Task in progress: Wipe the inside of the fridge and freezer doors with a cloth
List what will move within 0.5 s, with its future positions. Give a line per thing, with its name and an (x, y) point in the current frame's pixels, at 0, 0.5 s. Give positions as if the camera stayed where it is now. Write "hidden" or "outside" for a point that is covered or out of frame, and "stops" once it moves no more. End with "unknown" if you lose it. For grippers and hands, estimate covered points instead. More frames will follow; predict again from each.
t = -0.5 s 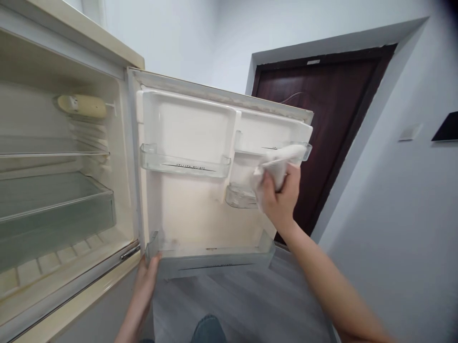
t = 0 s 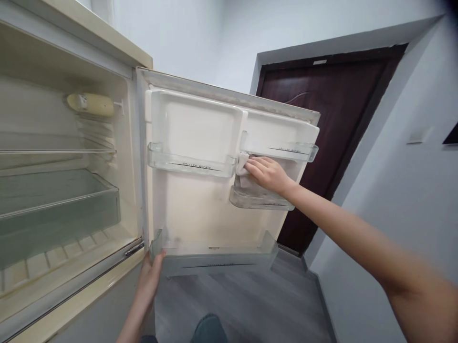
white cleaning cloth: (245, 165) (241, 174)

